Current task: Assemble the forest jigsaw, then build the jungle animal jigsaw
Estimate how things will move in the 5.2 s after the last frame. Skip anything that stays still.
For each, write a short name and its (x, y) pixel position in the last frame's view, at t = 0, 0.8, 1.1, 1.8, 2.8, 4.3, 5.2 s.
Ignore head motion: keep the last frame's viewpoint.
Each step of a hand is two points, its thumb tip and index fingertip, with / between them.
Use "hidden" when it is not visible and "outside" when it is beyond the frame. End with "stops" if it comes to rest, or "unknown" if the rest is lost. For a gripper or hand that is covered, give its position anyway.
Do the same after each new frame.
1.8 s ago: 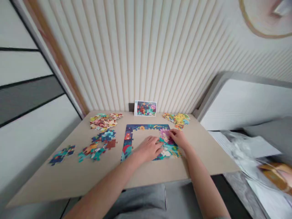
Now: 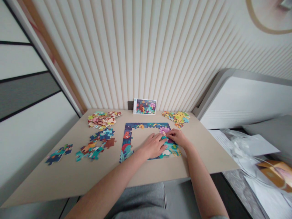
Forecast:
left hand: (167, 146)/(168, 140) (167, 147)/(167, 139) (167, 147)/(166, 140) (167, 147)/(167, 139) (144, 165)/(148, 158) (101, 134)/(105, 129) (112, 140)/(112, 128)

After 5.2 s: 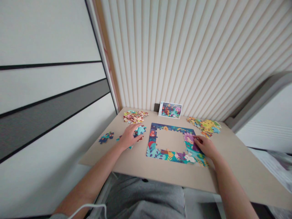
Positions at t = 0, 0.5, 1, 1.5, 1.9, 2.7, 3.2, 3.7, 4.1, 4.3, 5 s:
orange, brown and blue puzzle piece: hidden hidden (139, 136) (139, 133) (140, 132) (142, 134) (145, 137) (180, 141) (178, 149) (178, 149) (175, 145)
left hand: (141, 134)/(143, 125) (141, 134)/(142, 128) (144, 139)/(143, 134) (143, 133)/(142, 127) (144, 134)/(143, 126) (146, 138)/(142, 130) (149, 140)/(147, 132) (183, 145)/(182, 139) (181, 155)/(181, 148) (180, 155)/(180, 148) (178, 148)/(175, 142)

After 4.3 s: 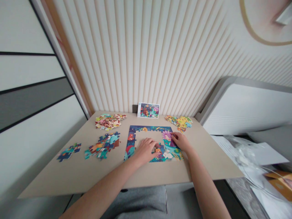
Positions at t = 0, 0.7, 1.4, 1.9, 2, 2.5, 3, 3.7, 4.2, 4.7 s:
orange, brown and blue puzzle piece: (157, 149) (154, 145) (156, 141) (159, 152) (160, 154) (149, 158) (149, 149) (102, 170) stops
blue puzzle piece with small flower: (64, 155) (64, 155) (64, 155) (64, 155) (64, 155) (64, 155) (64, 155) (64, 155) (67, 156) (100, 153)
left hand: (159, 154)/(159, 147) (157, 147)/(154, 142) (157, 146)/(154, 140) (164, 159)/(160, 151) (163, 162)/(160, 153) (152, 167)/(149, 156) (94, 154)/(96, 148) (90, 158)/(92, 152) (71, 156)/(65, 153) (99, 160)/(98, 147)
right hand: (172, 136)/(170, 134) (172, 136)/(170, 134) (172, 137)/(170, 134) (172, 136)/(170, 135) (171, 135)/(169, 135) (154, 156)/(154, 157) (154, 147)/(154, 147) (119, 160)/(118, 162) (123, 178)/(120, 181) (126, 172)/(122, 170)

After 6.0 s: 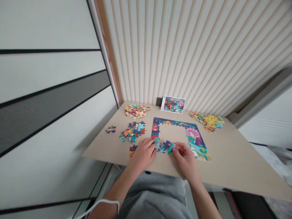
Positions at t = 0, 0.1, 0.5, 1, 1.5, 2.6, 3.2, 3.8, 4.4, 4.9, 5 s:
blue puzzle piece with small flower: (168, 147) (171, 142) (162, 139) (163, 139) (168, 141) (165, 141) (166, 140) (167, 138) (167, 137) (163, 136) (156, 138)
teal leafy puzzle piece: (123, 137) (123, 137) (123, 137) (123, 137) (123, 137) (123, 137) (123, 137) (124, 138) (124, 139) (118, 134) (117, 133)
left hand: (156, 149)/(159, 144) (156, 149)/(159, 146) (156, 149)/(159, 146) (156, 149)/(159, 146) (156, 150)/(158, 146) (156, 150)/(159, 146) (156, 149)/(159, 146) (133, 144)/(136, 139) (126, 142)/(125, 136) (119, 137)/(119, 130) (118, 136)/(118, 130)
right hand: (174, 147)/(174, 144) (175, 142)/(175, 140) (166, 138)/(164, 137) (167, 139)/(166, 137) (172, 136)/(168, 137) (166, 145)/(164, 137) (170, 142)/(165, 136) (171, 139)/(168, 133) (170, 140)/(168, 135) (166, 138)/(164, 133) (157, 140)/(155, 136)

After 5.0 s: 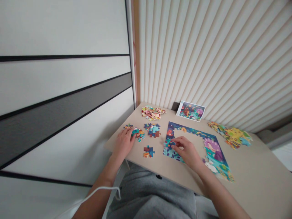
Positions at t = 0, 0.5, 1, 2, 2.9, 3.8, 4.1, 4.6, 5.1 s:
light turquoise puzzle piece: (156, 129) (155, 129) (154, 135) (145, 134) stops
blue puzzle piece with small flower: (171, 143) (152, 142) stops
dark blue patterned puzzle piece: (148, 127) (148, 127) (148, 127) (150, 126) (184, 130) (178, 131) stops
left hand: (135, 135)/(135, 129) (139, 138)/(141, 135) (141, 141)/(142, 133) stops
right hand: (173, 145)/(171, 141) (155, 132)/(155, 126) (157, 137)/(155, 133) (149, 130)/(148, 126) (189, 128)/(188, 127) (181, 131)/(180, 130) (179, 135)/(176, 132) stops

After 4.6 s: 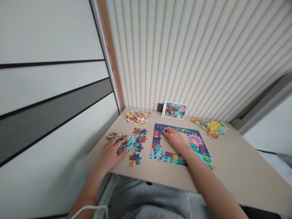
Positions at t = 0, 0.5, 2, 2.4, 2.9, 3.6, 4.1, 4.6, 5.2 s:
reddish-brown puzzle piece: (143, 139) (143, 139) (143, 139) (146, 145) stops
brown and blue puzzle piece: (137, 131) (137, 131) (137, 131) (137, 131) (137, 131) (136, 132) (134, 133) (132, 132) (168, 141)
right hand: (165, 135)/(162, 133) (166, 136)/(161, 134) (148, 149)/(144, 144) (149, 148)/(147, 143) (147, 150)/(144, 140) (135, 136)/(134, 130) (134, 135)/(133, 133) (131, 132)/(131, 133) (171, 145)/(167, 145)

